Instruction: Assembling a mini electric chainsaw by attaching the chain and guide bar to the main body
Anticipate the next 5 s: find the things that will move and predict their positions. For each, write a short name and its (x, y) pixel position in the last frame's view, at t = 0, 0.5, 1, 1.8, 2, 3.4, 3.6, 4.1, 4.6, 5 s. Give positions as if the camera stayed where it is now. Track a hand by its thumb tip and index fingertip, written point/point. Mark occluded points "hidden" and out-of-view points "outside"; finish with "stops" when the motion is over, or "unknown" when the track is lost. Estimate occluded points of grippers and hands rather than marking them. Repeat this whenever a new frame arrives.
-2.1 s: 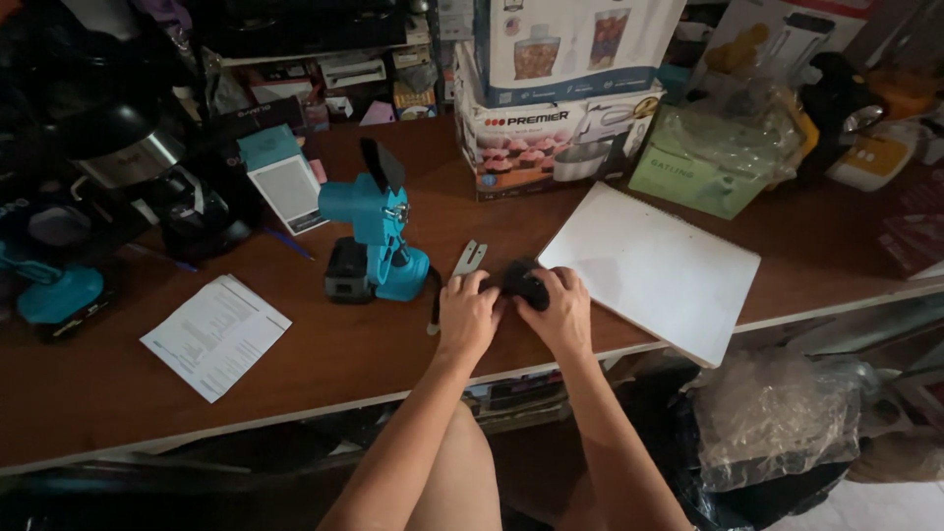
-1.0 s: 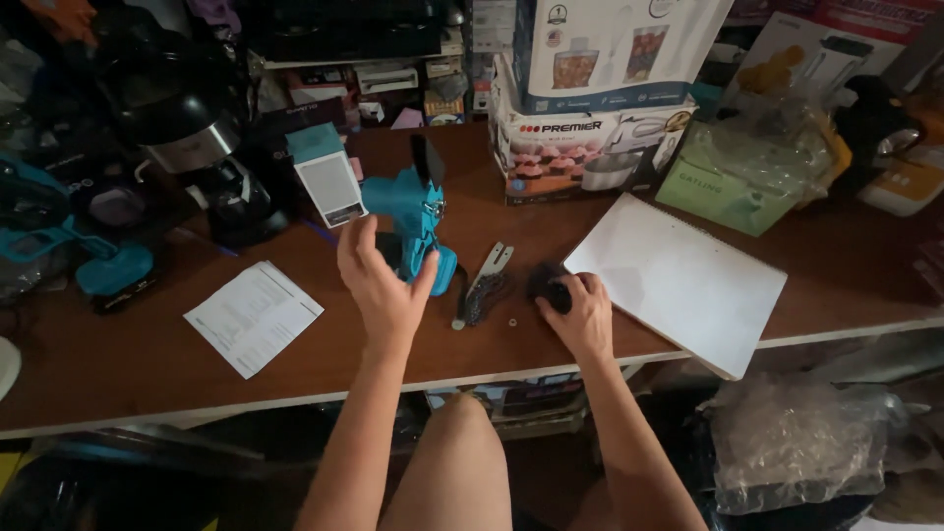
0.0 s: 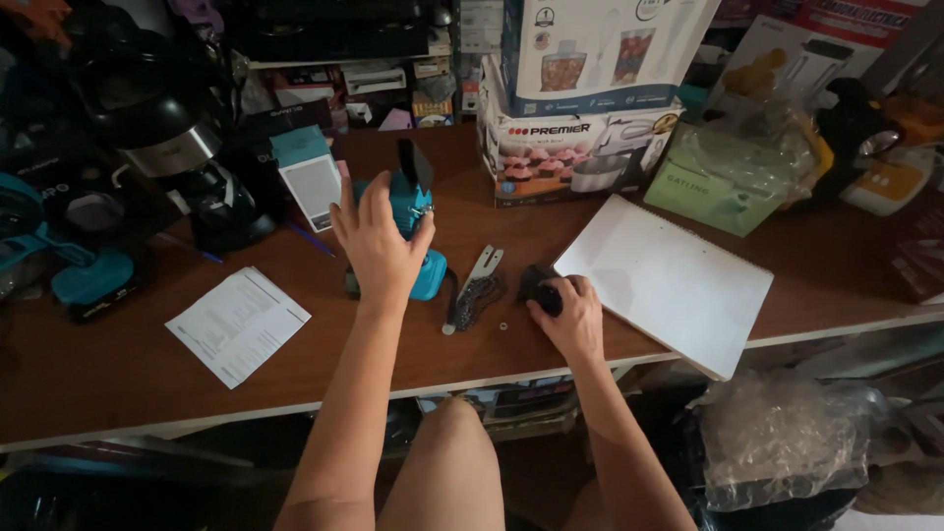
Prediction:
teal mini chainsaw body: (411, 218) (411, 218) (411, 218) (399, 219) (390, 229) (441, 399) (444, 397) (443, 398) (447, 389) (447, 391)
black chainsaw side cover: (540, 289) (539, 289) (539, 290) (538, 290) (541, 292) (464, 367) (469, 366) (470, 367) (481, 362) (482, 368)
left hand: (429, 213)/(388, 173) (428, 213)/(389, 174) (439, 220)/(363, 173) (419, 235)/(403, 223) (412, 236)/(402, 244) (477, 408)/(473, 401) (474, 407)/(473, 404) (473, 407)/(470, 417) (472, 415)/(461, 434) (470, 412)/(457, 434)
right hand: (529, 304)/(547, 282) (528, 303)/(547, 282) (529, 305)/(547, 283) (530, 305)/(549, 277) (531, 309)/(551, 277) (447, 396)/(469, 348) (458, 395)/(476, 347) (458, 393)/(476, 344) (475, 392)/(490, 341) (470, 394)/(495, 345)

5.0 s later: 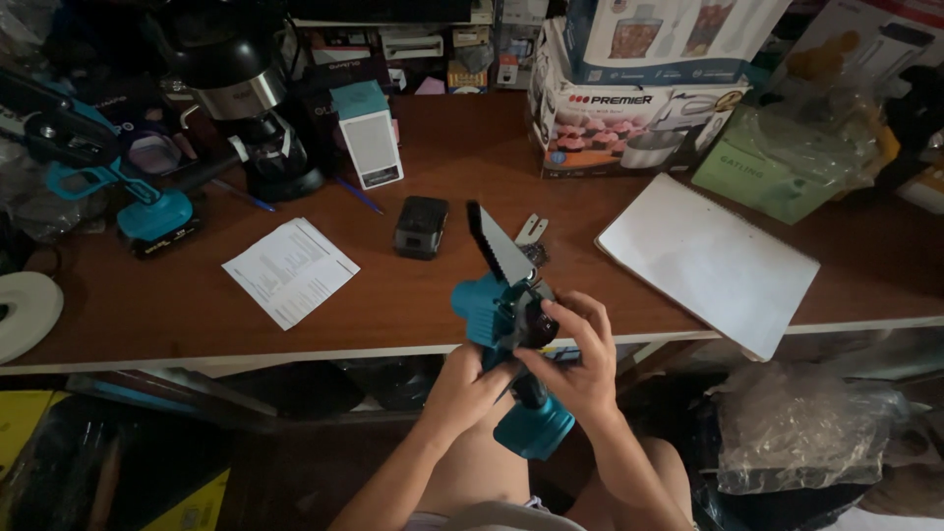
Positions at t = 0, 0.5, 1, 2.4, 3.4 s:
teal mini chainsaw body: (501, 335) (500, 337) (498, 336) (515, 354) (509, 354)
black chainsaw side cover: (533, 319) (528, 324) (524, 322) (524, 317) (512, 314)
left hand: (514, 362)/(501, 380) (518, 366)/(513, 372) (515, 369)/(500, 383) (520, 378)/(516, 384) (492, 332)/(479, 325)
right hand: (518, 343)/(548, 296) (511, 352)/(536, 305) (515, 352)/(539, 301) (558, 339)/(571, 279) (534, 336)/(539, 299)

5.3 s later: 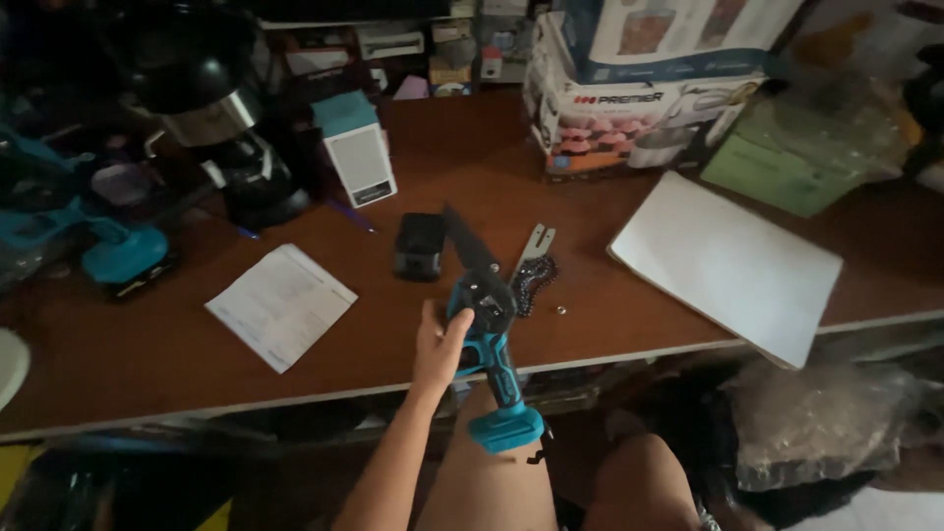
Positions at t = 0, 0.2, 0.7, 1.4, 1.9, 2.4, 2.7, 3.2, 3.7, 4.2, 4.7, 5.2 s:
small silver nut: (561, 310) (561, 310) (531, 303) (490, 294) (469, 291) hidden hidden hidden hidden hidden hidden hidden
right hand: (691, 493)/(704, 502) (642, 394)/(642, 376) (568, 310)/(569, 308) (500, 299)/(497, 286) (481, 290)/(477, 281) (478, 288)/(474, 287) (479, 287)/(470, 291) (477, 280)/(446, 278) (477, 281)/(451, 271) (478, 290)/(459, 274) (478, 277)/(479, 286) (485, 282)/(481, 285)

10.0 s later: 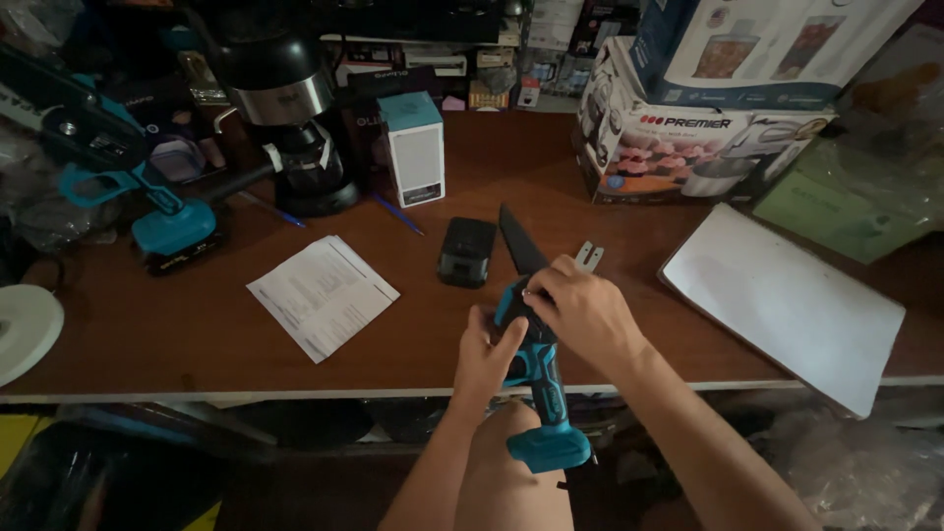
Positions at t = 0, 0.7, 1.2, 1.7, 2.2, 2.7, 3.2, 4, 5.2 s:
teal mini chainsaw body: (533, 345) (531, 344) (533, 345) (533, 342) (535, 343) (536, 342) (537, 342) (536, 339) (533, 292)
black chainsaw side cover: (529, 313) (525, 311) (535, 314) (530, 312) (538, 312) (531, 310) (532, 308) (531, 306) (533, 253)
small silver nut: (525, 294) hidden hidden hidden hidden hidden (527, 290) hidden (520, 233)
left hand: (520, 319)/(507, 324) (518, 320)/(508, 324) (520, 319)/(507, 325) (519, 315)/(507, 322) (519, 318)/(507, 322) (523, 317)/(510, 324) (526, 316)/(512, 322) (528, 310)/(496, 307) (520, 255)/(487, 247)
right hand: (529, 299)/(532, 289) (525, 293)/(542, 301) (532, 291)/(538, 298) (524, 290)/(541, 303) (521, 296)/(527, 291) (530, 287)/(544, 297) (530, 289)/(531, 281) (527, 287)/(522, 281) (631, 297)/(641, 279)

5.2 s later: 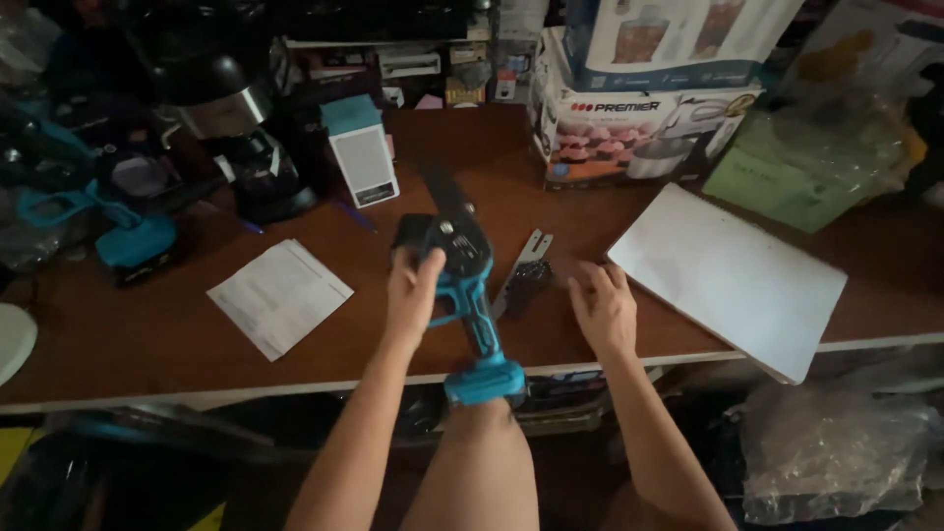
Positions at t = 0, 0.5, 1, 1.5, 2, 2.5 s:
teal mini chainsaw body: (465, 283) (479, 214) (488, 206) (481, 199) stops
black chainsaw side cover: (462, 246) (484, 172) (497, 177) (491, 166) (486, 163) (484, 159)
small silver nut: (447, 227) (473, 157) (492, 157) (483, 150) (478, 147) (477, 144)
left hand: (445, 249)/(422, 242) (473, 162)/(444, 184) (491, 161)/(470, 179) (483, 154)/(455, 175) (463, 169)/(447, 168) (418, 277)/(395, 229)
right hand: (569, 283)/(578, 265) (574, 287)/(582, 271) (560, 288)/(565, 275) (559, 288)/(561, 280) (534, 309)/(533, 288) (521, 285)/(529, 266)

